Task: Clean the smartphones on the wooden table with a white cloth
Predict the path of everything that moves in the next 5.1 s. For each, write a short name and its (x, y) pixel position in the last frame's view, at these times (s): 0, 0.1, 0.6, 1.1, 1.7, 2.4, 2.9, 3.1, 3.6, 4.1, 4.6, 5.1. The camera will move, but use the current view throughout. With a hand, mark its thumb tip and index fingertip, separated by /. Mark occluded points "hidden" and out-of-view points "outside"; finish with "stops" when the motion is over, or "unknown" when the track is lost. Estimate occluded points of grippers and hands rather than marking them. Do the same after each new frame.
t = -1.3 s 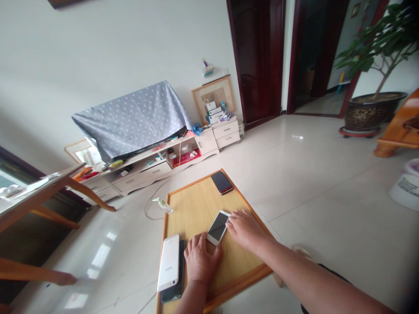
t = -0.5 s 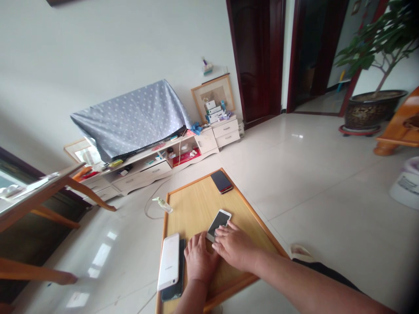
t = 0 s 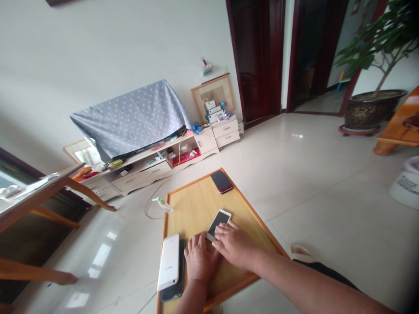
small white cloth: (221, 226) (222, 224) (219, 225) (218, 224) (213, 232) (212, 228) (215, 228) (221, 224) (227, 212) stops
left hand: (212, 247)/(207, 234) (215, 245)/(207, 234) (215, 245)/(207, 235) (215, 245)/(207, 235) (213, 245)/(207, 234) (214, 245)/(207, 235) (214, 244)/(207, 235) (217, 242)/(207, 235) (214, 241)/(207, 235) (204, 239)/(208, 239) (218, 244)/(205, 232) (218, 245)/(209, 236)
right hand: (215, 242)/(213, 235) (219, 230)/(218, 227) (218, 231)/(215, 226) (217, 229)/(215, 224) (214, 236)/(211, 229) (214, 232)/(209, 228) (215, 237)/(211, 232) (223, 233)/(218, 225) (233, 211)/(227, 208) (227, 222)/(225, 219) (225, 220)/(227, 221) (228, 214)/(227, 215)

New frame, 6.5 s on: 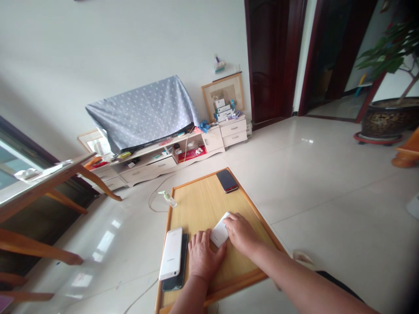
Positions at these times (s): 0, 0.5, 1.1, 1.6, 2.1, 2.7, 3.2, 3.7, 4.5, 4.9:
small white cloth: (227, 224) (229, 222) (219, 236) (217, 236) (215, 234) (224, 216) (220, 214) (216, 215) (227, 221) (227, 221)
right hand: (228, 225)/(224, 228) (232, 218)/(229, 219) (219, 239)/(217, 231) (219, 242)/(217, 227) (217, 243)/(213, 231) (222, 229)/(219, 221) (220, 225)/(217, 217) (217, 227)/(214, 217) (228, 233)/(225, 222) (227, 237)/(225, 224)

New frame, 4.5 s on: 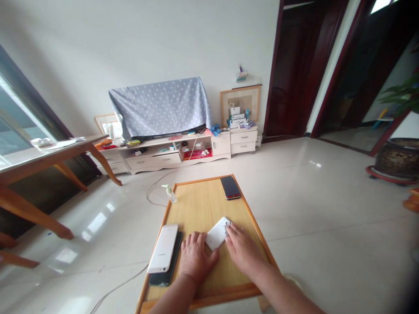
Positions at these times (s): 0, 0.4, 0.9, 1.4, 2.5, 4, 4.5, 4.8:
small white cloth: (227, 227) (227, 227) (225, 228) (223, 228) (212, 233) (215, 234) (223, 233) (219, 239)
right hand: (226, 239)/(224, 228) (225, 243)/(224, 230) (223, 241)/(221, 230) (223, 239)/(219, 229) (214, 238)/(211, 230) (214, 242)/(211, 235) (220, 240)/(218, 237) (219, 247)/(218, 243)

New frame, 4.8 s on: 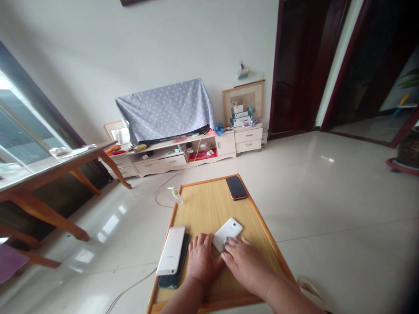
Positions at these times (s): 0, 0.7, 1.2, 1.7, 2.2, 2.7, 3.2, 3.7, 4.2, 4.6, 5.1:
small white cloth: (226, 242) (229, 228) (224, 227) (222, 228) (220, 232) (224, 225) (223, 227) (225, 223) (227, 223) (228, 226) (229, 228)
left hand: (222, 253)/(215, 239) (222, 250)/(215, 239) (221, 250)/(215, 239) (220, 250)/(215, 239) (218, 250)/(215, 239) (222, 249)/(215, 239) (219, 250)/(213, 232) (221, 252)/(210, 229) (221, 251)/(212, 232) stops
right hand: (226, 250)/(224, 246) (226, 238)/(225, 231) (223, 238)/(220, 230) (221, 239)/(217, 231) (220, 242)/(217, 231) (224, 237)/(222, 227) (222, 240)/(218, 231) (224, 233)/(220, 226) (223, 235)/(221, 226) (225, 237)/(223, 230) (226, 238)/(224, 234)

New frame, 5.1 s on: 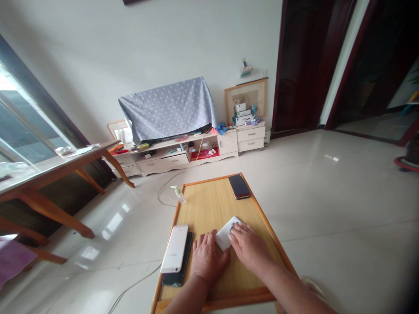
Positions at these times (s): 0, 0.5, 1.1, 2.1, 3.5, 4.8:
small white cloth: (233, 227) (235, 227) (234, 232) (229, 236) (222, 234) (226, 224)
right hand: (231, 237)/(228, 233) (233, 235)/(231, 235) (232, 239)/(231, 241) (227, 243)/(227, 240) (223, 245)/(221, 234) (226, 240)/(222, 229)

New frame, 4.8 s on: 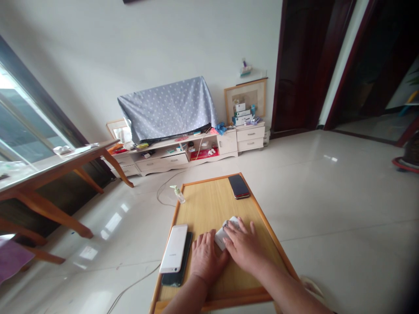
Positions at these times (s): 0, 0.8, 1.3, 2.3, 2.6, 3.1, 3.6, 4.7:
small white cloth: (225, 224) (224, 223) (228, 220) (234, 224) (225, 238) (227, 239) (227, 241) (234, 233)
right hand: (225, 240)/(221, 229) (225, 236)/(220, 226) (228, 233)/(224, 224) (232, 236)/(230, 228) (226, 247)/(221, 242) (228, 247)/(225, 246) (227, 251)/(226, 249) (231, 247)/(229, 239)

